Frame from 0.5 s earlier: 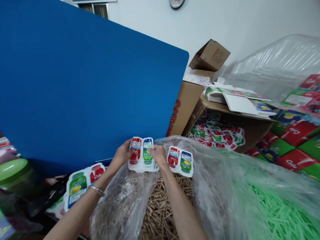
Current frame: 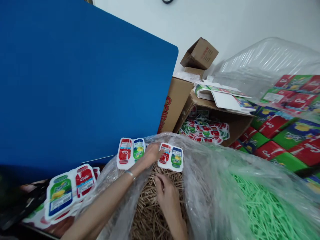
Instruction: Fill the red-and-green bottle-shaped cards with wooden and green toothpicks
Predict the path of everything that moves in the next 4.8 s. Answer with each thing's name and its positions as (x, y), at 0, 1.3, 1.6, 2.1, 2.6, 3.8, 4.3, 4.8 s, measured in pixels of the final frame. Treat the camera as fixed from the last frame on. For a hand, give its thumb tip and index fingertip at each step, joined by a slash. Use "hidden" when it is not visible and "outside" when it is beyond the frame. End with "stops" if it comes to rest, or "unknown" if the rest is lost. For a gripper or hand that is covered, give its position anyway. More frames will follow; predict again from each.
red-and-green bottle-shaped card: (170, 156) (167, 209) (163, 218) (157, 205) (156, 205) (141, 201) outside (159, 234)
left hand: (162, 149)/(161, 145) (153, 196)/(151, 199) (155, 212)/(154, 207) (150, 198)/(148, 199) (150, 197)/(148, 196) (145, 206)/(143, 204) outside (154, 214)/(156, 213)
right hand: (159, 177)/(154, 175) (185, 212)/(190, 196) (180, 215)/(176, 220) outside outside/(157, 239) (167, 226)/(159, 228) unknown

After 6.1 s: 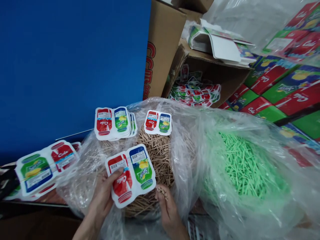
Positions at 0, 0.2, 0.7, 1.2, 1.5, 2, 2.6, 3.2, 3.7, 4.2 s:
red-and-green bottle-shaped card: (131, 175) (132, 171) (129, 172) (133, 179) (136, 182) (139, 206) (148, 211) (148, 216) (151, 217) (149, 215)
bunch of wooden toothpicks: (161, 192) (161, 190) (164, 190) (165, 192) (166, 192) (181, 181) (169, 176) (168, 182) (163, 181) (168, 183)
left hand: (127, 170)/(124, 165) (129, 170)/(125, 165) (125, 168)/(125, 163) (133, 171)/(129, 177) (136, 174)/(131, 179) (143, 190)/(139, 195) (146, 193)/(143, 206) (149, 199)/(144, 204) (154, 205)/(148, 208) (152, 196)/(147, 201)
right hand: (161, 195)/(154, 187) (163, 193)/(156, 184) (164, 194)/(157, 184) (164, 195)/(158, 185) (165, 196)/(158, 186) (179, 181)/(171, 178) (169, 171)/(163, 170) (168, 176)/(163, 174) (162, 168)/(157, 171) (163, 181)/(154, 182)

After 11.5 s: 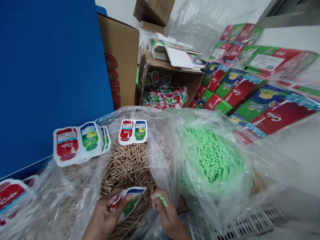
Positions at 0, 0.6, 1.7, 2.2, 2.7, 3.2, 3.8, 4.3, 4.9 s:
red-and-green bottle-shaped card: (125, 201) (138, 201) (148, 209) (137, 212) (128, 200) (133, 201) (126, 201) (115, 187) (79, 175)
bunch of green toothpicks: (162, 199) (178, 194) (155, 186) (156, 197) (144, 196) (146, 194) hidden hidden hidden
left hand: (132, 195)/(129, 200) (139, 199)/(133, 209) (143, 208)/(144, 213) (140, 206)/(132, 211) (130, 195)/(125, 205) (131, 204)/(132, 204) (126, 207)/(126, 208) (93, 197)/(100, 184) (53, 182)/(56, 176)
right hand: (159, 200)/(150, 199) (173, 192)/(165, 192) (151, 177)/(147, 181) (155, 205)/(146, 193) (148, 191)/(141, 185) (156, 193)/(155, 186) (144, 198)/(141, 185) (127, 176)/(125, 176) (78, 171)/(83, 167)

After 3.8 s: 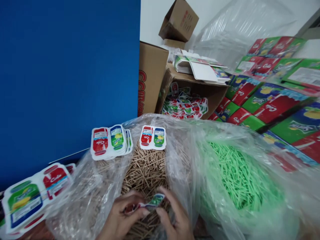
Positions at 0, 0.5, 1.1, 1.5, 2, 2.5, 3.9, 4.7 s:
red-and-green bottle-shaped card: (145, 204) (136, 187) (110, 169) (105, 140) (108, 141) stops
red-and-green bottle-shaped card: (153, 137) (153, 137) (153, 137) (153, 137) (153, 137) (151, 136) (123, 186) (119, 190)
left hand: (148, 208)/(147, 210) (121, 191)/(125, 181) (96, 170)/(97, 166) (95, 131)/(95, 132) (135, 134)/(135, 130) (145, 130)/(142, 128) (117, 179)/(117, 184) (111, 182)/(112, 183)
right hand: (164, 205)/(162, 190) (150, 178)/(146, 179) (112, 165)/(113, 163) (112, 134)/(113, 128) (131, 170)/(125, 168) (181, 201)/(175, 195) (137, 239)/(130, 223) (143, 232)/(134, 217)

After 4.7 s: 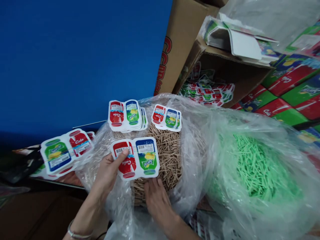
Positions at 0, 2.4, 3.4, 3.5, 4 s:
red-and-green bottle-shaped card: (135, 158) (147, 189) (166, 217) stops
left hand: (129, 150)/(129, 151) (149, 166)/(149, 173) (163, 199)/(163, 205) (162, 199)/(163, 205) (161, 199)/(159, 208)
right hand: (151, 195)/(144, 182) (159, 163)/(156, 165) (162, 172)/(157, 165) (161, 173)/(156, 166) (160, 175)/(152, 169)

